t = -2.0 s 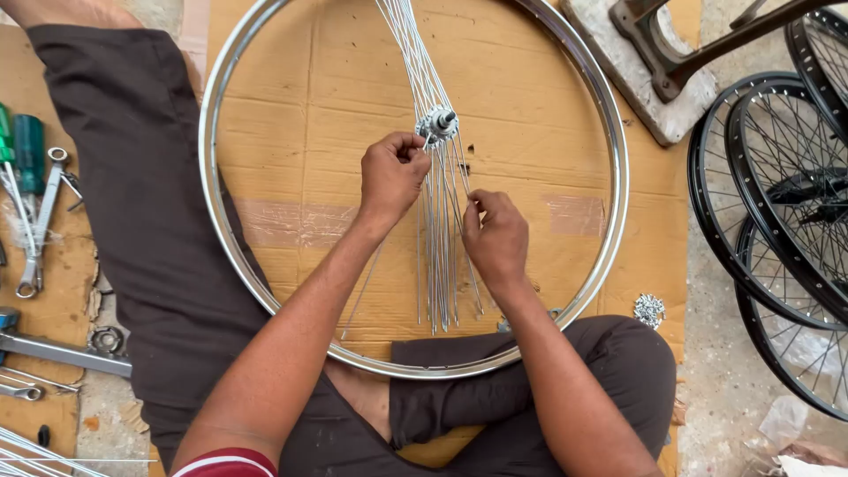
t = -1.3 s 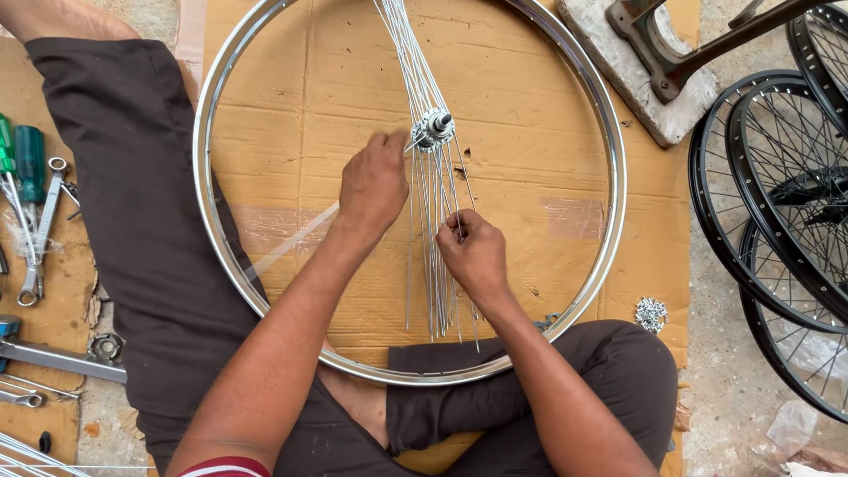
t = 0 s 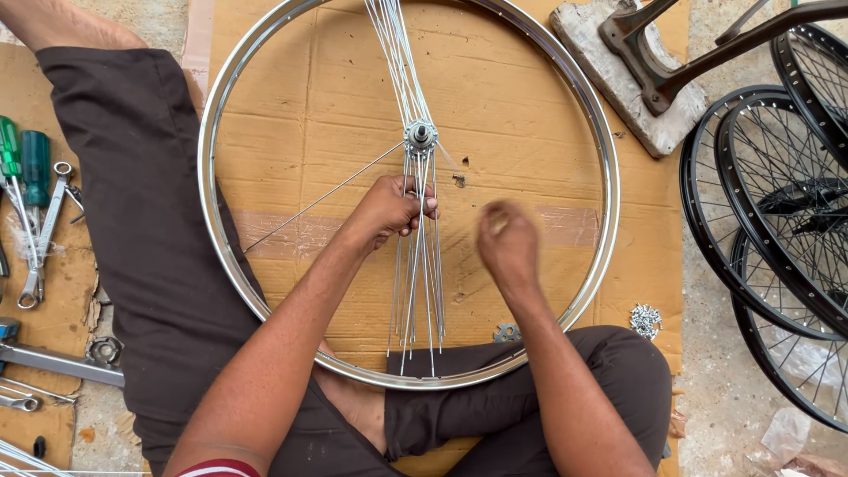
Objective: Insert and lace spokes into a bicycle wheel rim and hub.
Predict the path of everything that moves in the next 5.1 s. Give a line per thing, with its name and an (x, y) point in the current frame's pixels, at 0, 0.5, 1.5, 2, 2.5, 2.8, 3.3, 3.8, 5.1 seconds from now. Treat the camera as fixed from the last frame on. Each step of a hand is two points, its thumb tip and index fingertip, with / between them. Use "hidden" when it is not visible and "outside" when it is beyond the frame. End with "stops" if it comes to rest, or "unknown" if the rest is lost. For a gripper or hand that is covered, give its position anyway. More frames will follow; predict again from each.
silver bicycle wheel rim: (408, 179) (408, 179) (408, 179) (408, 170) (413, 161) (436, 137) (414, 194) (412, 217) (397, 228)
wheel hub with silver spokes: (420, 136) (424, 138) (443, 134) (441, 132) (429, 133) (435, 134) (418, 146) (413, 194) (404, 208)
left hand: (435, 202)/(432, 199) (434, 201)/(425, 193) (407, 221)/(413, 205) (460, 262)/(474, 218) (481, 277)/(484, 278) (482, 282)/(486, 285) (480, 275)/(485, 279) (479, 272)/(485, 274) (476, 268)/(482, 270)
right hand: (484, 215)/(487, 210) (417, 239)/(432, 224) (463, 243)/(463, 226) (578, 261)/(585, 269) (588, 238)/(585, 255) (616, 213)/(610, 234) (636, 222)/(629, 245) (612, 217)/(603, 242) (588, 215)/(589, 239)

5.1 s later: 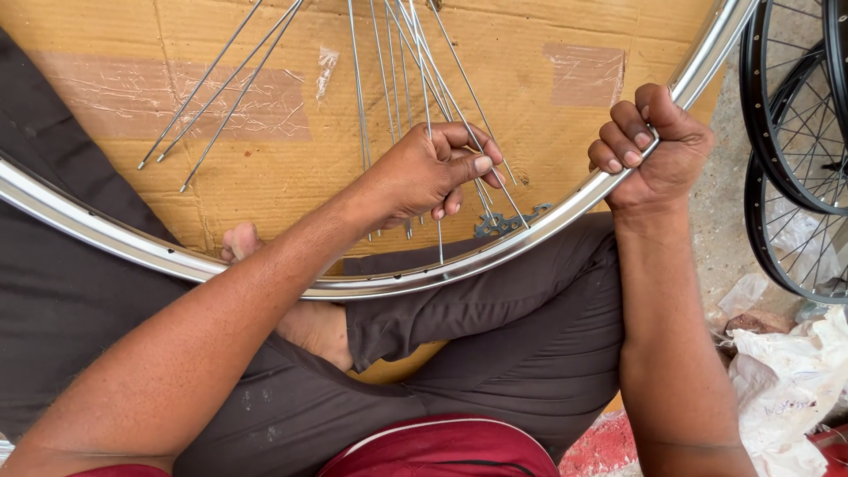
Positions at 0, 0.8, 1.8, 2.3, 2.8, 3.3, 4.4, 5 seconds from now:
silver bicycle wheel rim: (371, 80) (358, 74) (342, 25) (394, 6) outside outside outside outside
wheel hub with silver spokes: (384, 40) (392, 42) outside outside outside outside outside outside
handful of small spoke nipples: hidden hidden hidden (663, 194) (716, 212) (579, 206) hidden (573, 192)
left hand: (490, 158)/(495, 159) (482, 164)/(499, 151) (474, 160)/(499, 148) (506, 146)/(522, 139) (507, 144)/(523, 138) (510, 144)/(527, 134) stops
right hand: (671, 86)/(657, 126) (663, 71)/(658, 112) (699, 101)/(694, 100) (667, 184)/(672, 179) (723, 217)/(726, 213) (580, 213)/(580, 204) (596, 181)/(559, 212) (580, 192)/(570, 194)

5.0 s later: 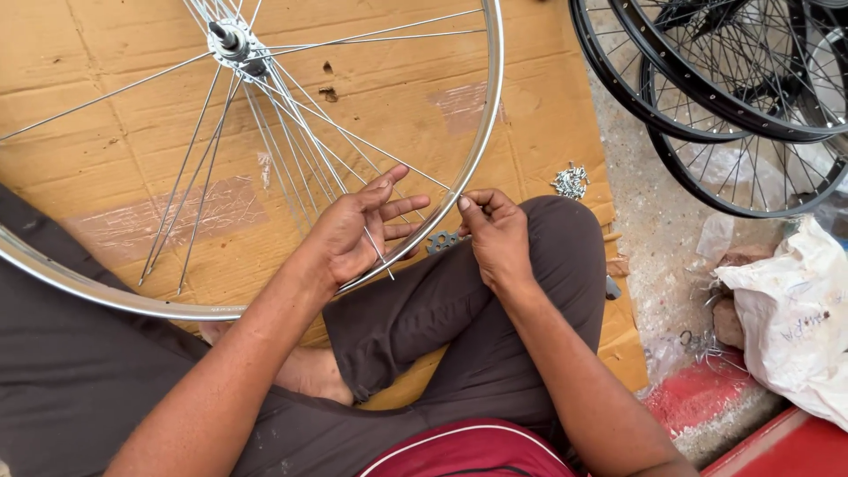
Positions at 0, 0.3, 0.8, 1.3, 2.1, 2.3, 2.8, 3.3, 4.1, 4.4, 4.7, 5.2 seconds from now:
silver bicycle wheel rim: (223, 86) (221, 82) (215, 74) (215, 74) (214, 71) (215, 72) (217, 75) (222, 76) (225, 84) stops
handful of small spoke nipples: (461, 199) (462, 199) (465, 200) (464, 201) (463, 202) (464, 200) (465, 202) (440, 231) (399, 279) (402, 297) (397, 282) (400, 282)
right hand: (464, 196)/(461, 201) (468, 191)/(463, 209) (467, 198)/(467, 199) (473, 185)/(467, 217) (468, 194)/(463, 202) (472, 191)/(462, 207) (463, 204)/(465, 200) (409, 283)/(409, 284) (397, 281)/(395, 286) (403, 273)/(390, 286) (405, 264)/(398, 287) (402, 266)/(398, 286)

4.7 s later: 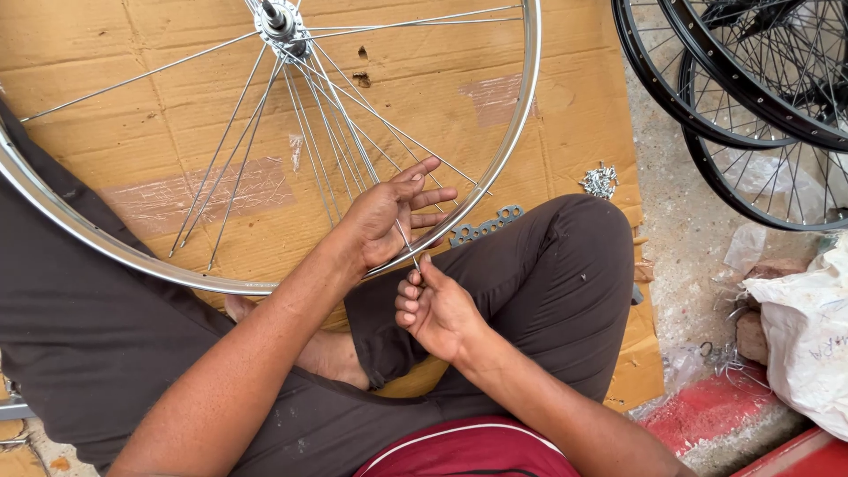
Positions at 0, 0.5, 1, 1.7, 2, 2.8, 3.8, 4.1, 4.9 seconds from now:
handful of small spoke nipples: (417, 274) (420, 274) (426, 290) (449, 303) (498, 240) (505, 199) (489, 198) (494, 198) (496, 219)
right hand: (425, 257)/(418, 279) (423, 259)/(417, 278) (424, 263)/(413, 276) (447, 297)/(433, 287) (515, 222)/(489, 220) (509, 196)/(504, 186) (495, 201)/(493, 191) (498, 200)/(497, 192) (507, 177)/(498, 207)

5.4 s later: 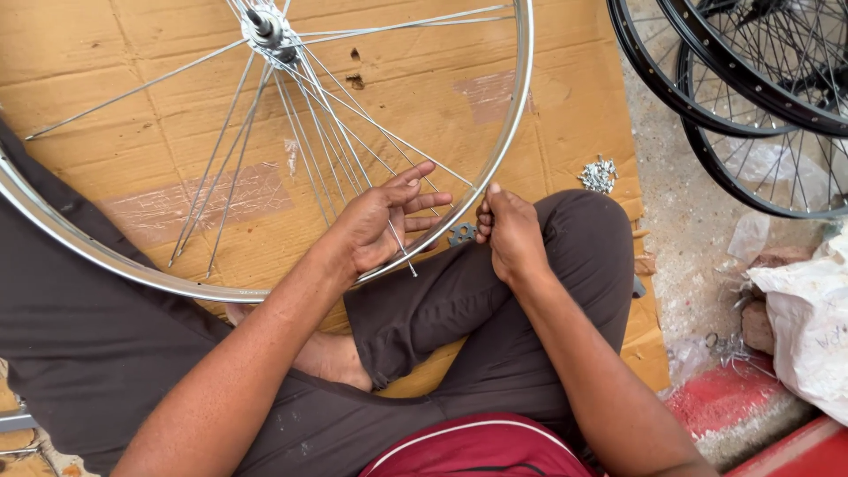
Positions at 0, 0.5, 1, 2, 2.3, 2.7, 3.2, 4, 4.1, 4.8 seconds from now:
silver bicycle wheel rim: (252, 69) (251, 66) (248, 69) (258, 87) (240, 64) (263, 75) (287, 75) (268, 94) stops
wheel hub with silver spokes: (270, 33) (274, 35) (268, 36) (276, 43) (272, 35) (304, 74) (302, 65) (262, 54) (274, 48) (267, 30)
handful of small spoke nipples: (488, 215) (486, 220) (486, 216) (426, 278) hidden hidden hidden hidden hidden hidden
left hand: (415, 184)/(433, 168) (416, 184)/(432, 166) (414, 183)/(431, 165) (422, 198)/(431, 191) (423, 288)/(382, 235) (396, 313)/(393, 274) (205, 348)/(229, 321) (296, 173)/(289, 154) (326, 95)/(335, 100) (334, 138)/(309, 95)
right hand: (492, 185)/(484, 204) (497, 181)/(481, 207) (502, 173)/(497, 209) (424, 263)/(428, 292) (462, 243)/(459, 229) (471, 268)/(456, 232) (332, 329)/(340, 318) (346, 144)/(356, 140) (363, 112)/(380, 110) (293, 5)/(295, 27)

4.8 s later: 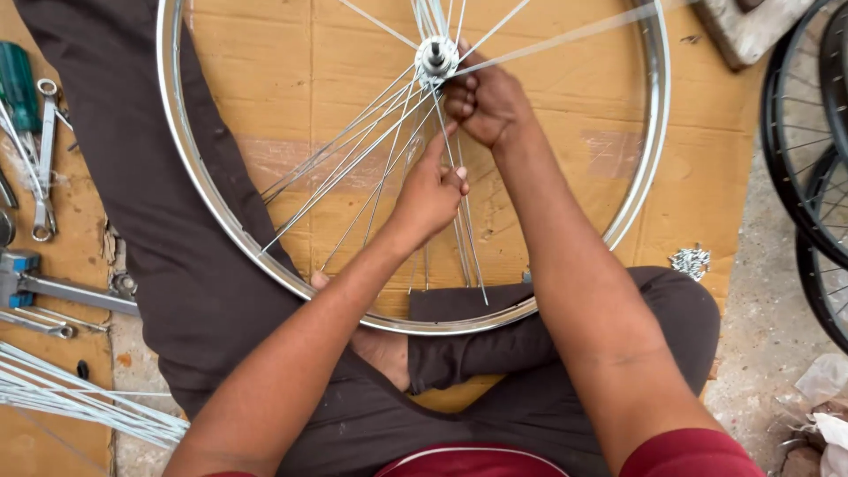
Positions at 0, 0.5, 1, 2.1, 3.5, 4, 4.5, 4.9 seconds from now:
silver bicycle wheel rim: (413, 106) (413, 106) (413, 106) (410, 174) (418, 128) (409, 123) (394, 143) (388, 159)
wheel hub with silver spokes: (436, 61) (422, 76) (397, 145) (405, 146) (431, 81) (438, 73) (413, 100) (390, 125)
handful of small spoke nipples: hidden hidden (485, 391) (538, 335) hidden hidden hidden hidden
left hand: (461, 172)/(451, 126) (452, 180)/(443, 133) (480, 265)/(489, 269) (515, 285)/(519, 289) (533, 298)/(517, 305) (534, 287)/(511, 289) (496, 300)/(490, 313) (500, 295)/(497, 310)
right hand: (464, 43)/(460, 63) (587, 140)/(582, 160) (483, 396)/(471, 387) (538, 333)/(552, 326) (736, 276)/(737, 270) (762, 263)/(777, 246) (563, 353)/(551, 342) (511, 345)/(507, 336)

